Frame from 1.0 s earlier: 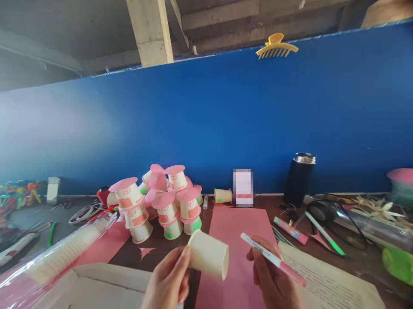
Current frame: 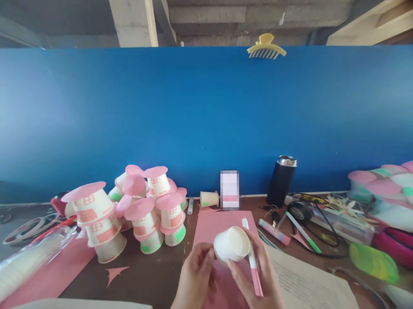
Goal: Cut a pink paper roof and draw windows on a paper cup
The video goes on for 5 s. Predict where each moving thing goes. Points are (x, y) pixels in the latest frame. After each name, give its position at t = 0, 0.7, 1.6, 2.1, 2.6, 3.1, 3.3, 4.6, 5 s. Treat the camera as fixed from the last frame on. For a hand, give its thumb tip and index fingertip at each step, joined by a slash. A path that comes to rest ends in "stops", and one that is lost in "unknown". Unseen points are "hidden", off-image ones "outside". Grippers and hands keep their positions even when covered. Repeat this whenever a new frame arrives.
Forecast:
plain white paper cup: (231, 245) (204, 281) outside outside outside outside outside stops
white marker with pink tip: (252, 257) (249, 266) (246, 261) (245, 260) (245, 261) (244, 262) (244, 263) (254, 285) (251, 280)
pink marker cap: (257, 282) (253, 293) (251, 285) (251, 284) (251, 284) (251, 285) (251, 287) (236, 241) (225, 276)
left hand: (214, 247)/(214, 252) (207, 274)/(197, 241) outside/(199, 269) outside/(201, 274) outside/(202, 278) outside/(202, 277) outside/(189, 261) (207, 257)/(216, 250) (214, 274)/(229, 258)
right hand: (234, 256)/(244, 231) (236, 264)/(238, 238) (235, 259)/(236, 237) (234, 258)/(235, 236) (234, 259)/(235, 237) (233, 260)/(233, 239) (233, 261)/(233, 239) (248, 254)/(239, 286) unknown

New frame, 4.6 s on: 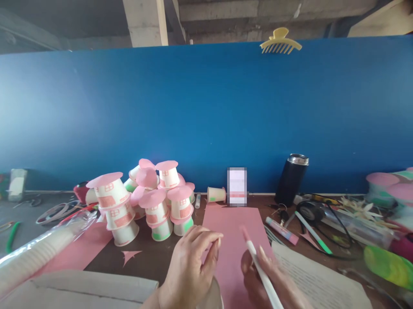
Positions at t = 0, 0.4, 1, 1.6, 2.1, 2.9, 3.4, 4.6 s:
white marker with pink tip: (263, 275) (260, 270) (256, 262) (258, 252) (254, 254) (251, 253) (249, 252) (250, 256)
pink marker cap: (245, 233) (234, 264) (222, 246) (198, 234) (197, 235) (197, 238) stops
pink-roofed cup with green patch: (183, 225) (183, 225) (183, 225) (183, 225) (183, 225) (183, 225) (185, 240) (183, 238)
left hand: (217, 245)/(225, 239) (224, 261)/(238, 248) (214, 242)/(216, 246) (195, 233)/(194, 243) (195, 234)/(192, 244) (210, 272)/(214, 254) (188, 218)/(194, 217) (192, 204)/(181, 191)

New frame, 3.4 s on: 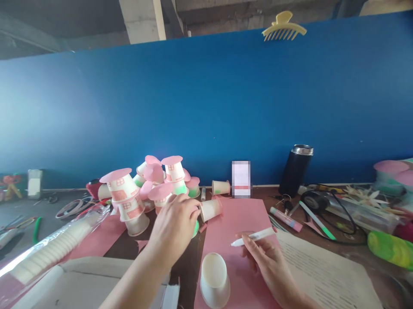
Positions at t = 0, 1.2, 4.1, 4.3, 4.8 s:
pink-roofed cup with pink door and window: (211, 209) (197, 188) (183, 205) stops
left hand: (195, 207)/(200, 206) (198, 194)/(187, 183) (217, 290)/(213, 245) (218, 286)/(213, 243) (217, 284)/(215, 244)
right hand: (244, 235)/(243, 256) (244, 237)/(242, 255) (247, 236)/(241, 250) (244, 234)/(238, 244) (242, 237)/(234, 244)

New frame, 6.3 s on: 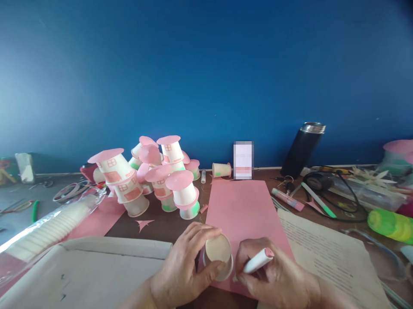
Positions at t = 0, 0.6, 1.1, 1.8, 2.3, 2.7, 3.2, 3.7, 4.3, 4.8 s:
white marker with pink tip: (256, 264) (255, 271) (253, 268) (256, 257) (255, 247) (252, 242) (246, 233) (240, 227) (241, 222) (241, 222)
right hand: (244, 273)/(244, 282) (240, 284)/(241, 284) (243, 280)/(241, 284) (251, 264)/(244, 268) (250, 257)/(245, 259) (246, 249)/(243, 252) (238, 240)/(237, 246) (232, 234)/(234, 244) (232, 230)/(235, 242) (230, 226)/(234, 243)

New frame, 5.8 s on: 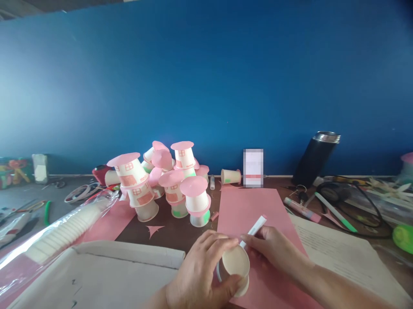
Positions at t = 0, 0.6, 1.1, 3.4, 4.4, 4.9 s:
white marker with pink tip: (254, 230) (256, 232) (255, 230) (215, 222) (227, 296) outside
right hand: (241, 233)/(251, 249) (242, 233)/(252, 254) (241, 231)/(254, 254) (207, 235)/(210, 238) unknown

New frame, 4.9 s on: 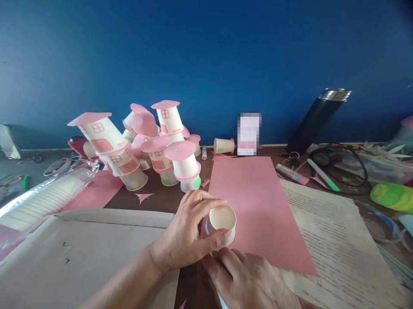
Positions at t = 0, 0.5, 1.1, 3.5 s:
white marker with pink tip: (222, 300) (220, 299) (220, 299) (290, 266)
right hand: (219, 271)/(203, 247) (220, 266)/(205, 239) (224, 268)/(209, 251) (276, 254)/(256, 222)

